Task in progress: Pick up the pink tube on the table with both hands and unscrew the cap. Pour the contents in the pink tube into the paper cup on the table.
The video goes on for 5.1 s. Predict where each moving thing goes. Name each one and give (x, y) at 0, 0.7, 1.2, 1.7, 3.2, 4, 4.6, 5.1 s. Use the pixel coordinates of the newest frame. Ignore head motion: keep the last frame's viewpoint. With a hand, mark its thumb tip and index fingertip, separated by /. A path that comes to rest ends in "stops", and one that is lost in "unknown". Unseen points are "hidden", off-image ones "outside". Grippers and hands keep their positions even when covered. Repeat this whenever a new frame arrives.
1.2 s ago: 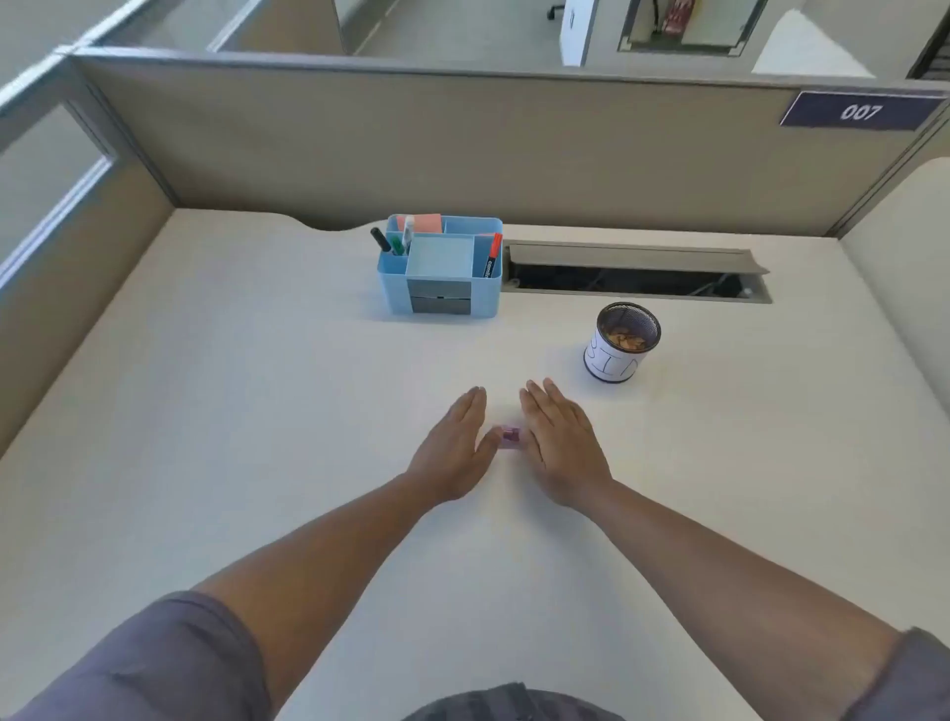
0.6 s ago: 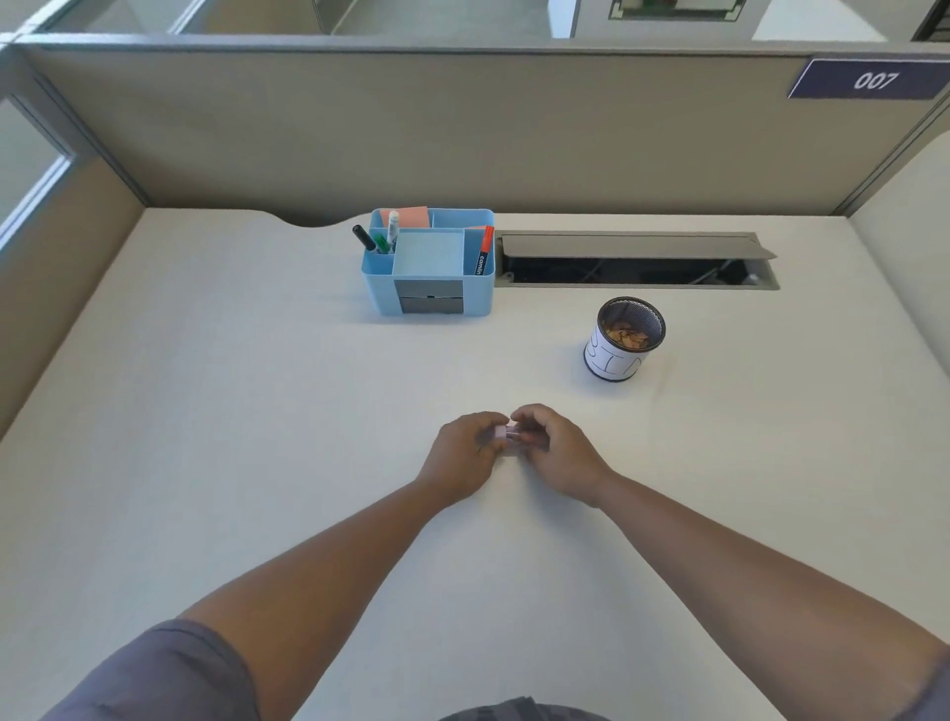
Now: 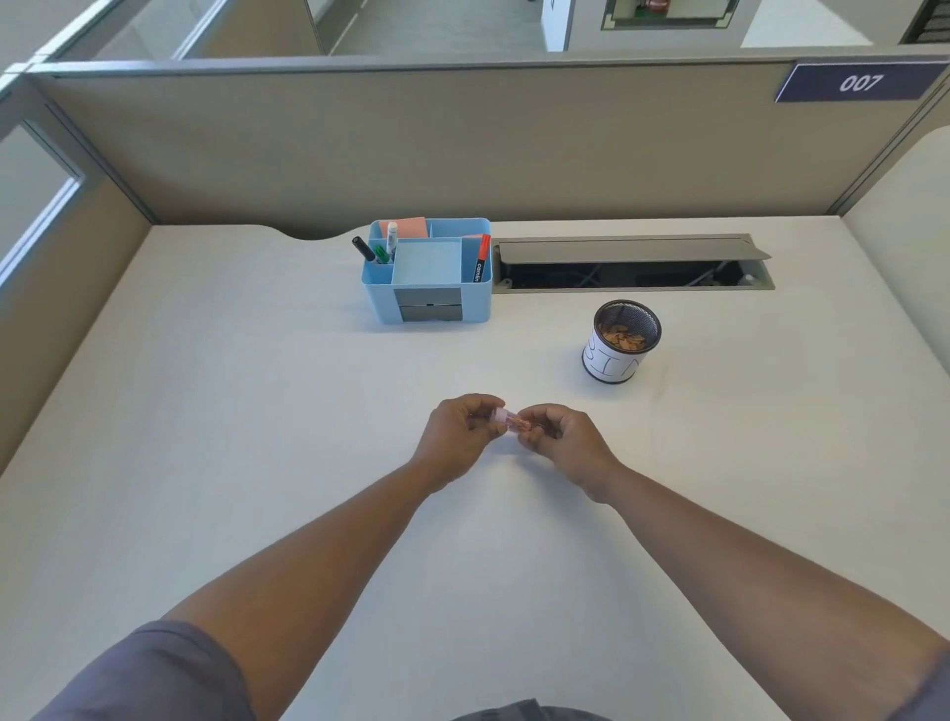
translucent pink tube: (517, 422) (516, 428) (517, 429) (513, 435) (513, 422) (551, 397) (648, 331) (650, 330)
small pink tube cap: (500, 416) (500, 419) (497, 423) (495, 429) (493, 402) (506, 400) (526, 392) (526, 396)
left hand: (500, 428)/(502, 410) (505, 428)/(507, 410) (500, 432)/(501, 415) (492, 442)/(498, 425) (494, 407)/(500, 397) (514, 402)/(509, 397) (528, 394)/(525, 390) (530, 397)/(527, 395)
right hand: (523, 439)/(519, 423) (517, 439)/(511, 427) (519, 438)/(515, 429) (516, 445)/(511, 436) (523, 442)/(517, 431) (554, 418)/(551, 410) (655, 350)/(658, 324) (650, 336)/(658, 313)

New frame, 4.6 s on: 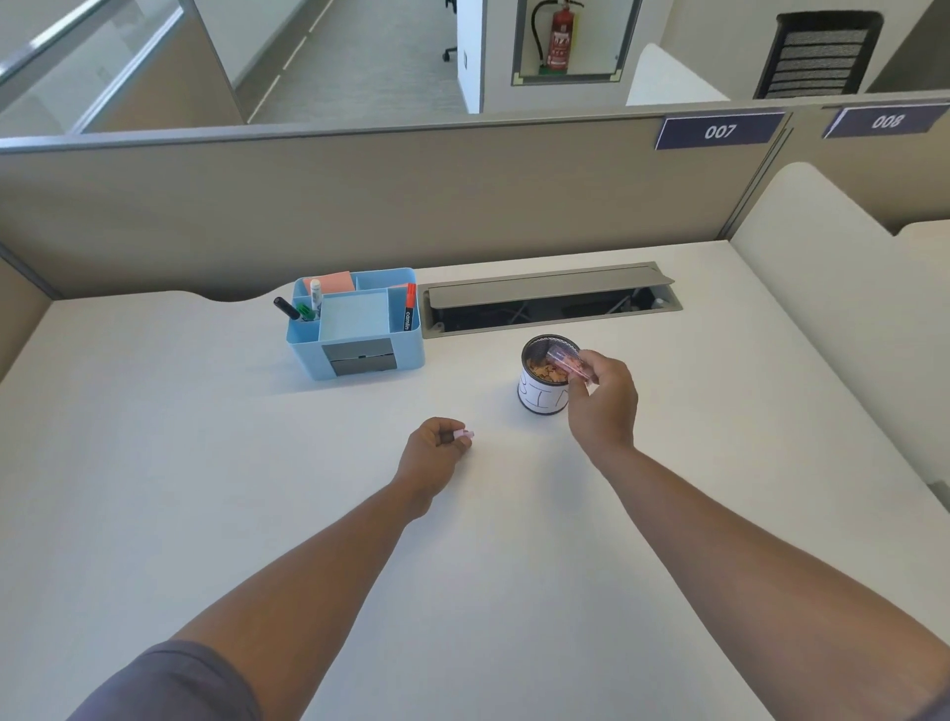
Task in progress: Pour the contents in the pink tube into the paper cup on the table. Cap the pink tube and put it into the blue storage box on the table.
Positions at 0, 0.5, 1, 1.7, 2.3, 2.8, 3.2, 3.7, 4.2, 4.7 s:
translucent pink tube: (570, 363) (572, 361) (566, 351) (530, 393) (464, 446) (458, 450) (460, 448) (457, 447) (439, 428) (374, 325)
small pink tube cap: (463, 434) (464, 439) (465, 439) (458, 441) (434, 448) (435, 453) (433, 448) (432, 447) (417, 421) (351, 324)
left hand: (467, 435)/(463, 432) (469, 438)/(466, 437) (470, 440)/(467, 438) (460, 446)/(455, 439) (439, 460)/(436, 440) (430, 456)/(431, 446) (433, 455)/(433, 440) (434, 453)/(435, 438) (407, 457)/(399, 436) (381, 440)/(386, 435)
right hand: (579, 380)/(579, 355) (573, 367)/(578, 345) (569, 352)/(568, 342) (545, 395)/(542, 388) (483, 446)/(482, 434) (478, 461)/(474, 443) (481, 451)/(478, 439) (473, 451)/(476, 441) (451, 438)/(456, 432) (389, 331)/(392, 327)

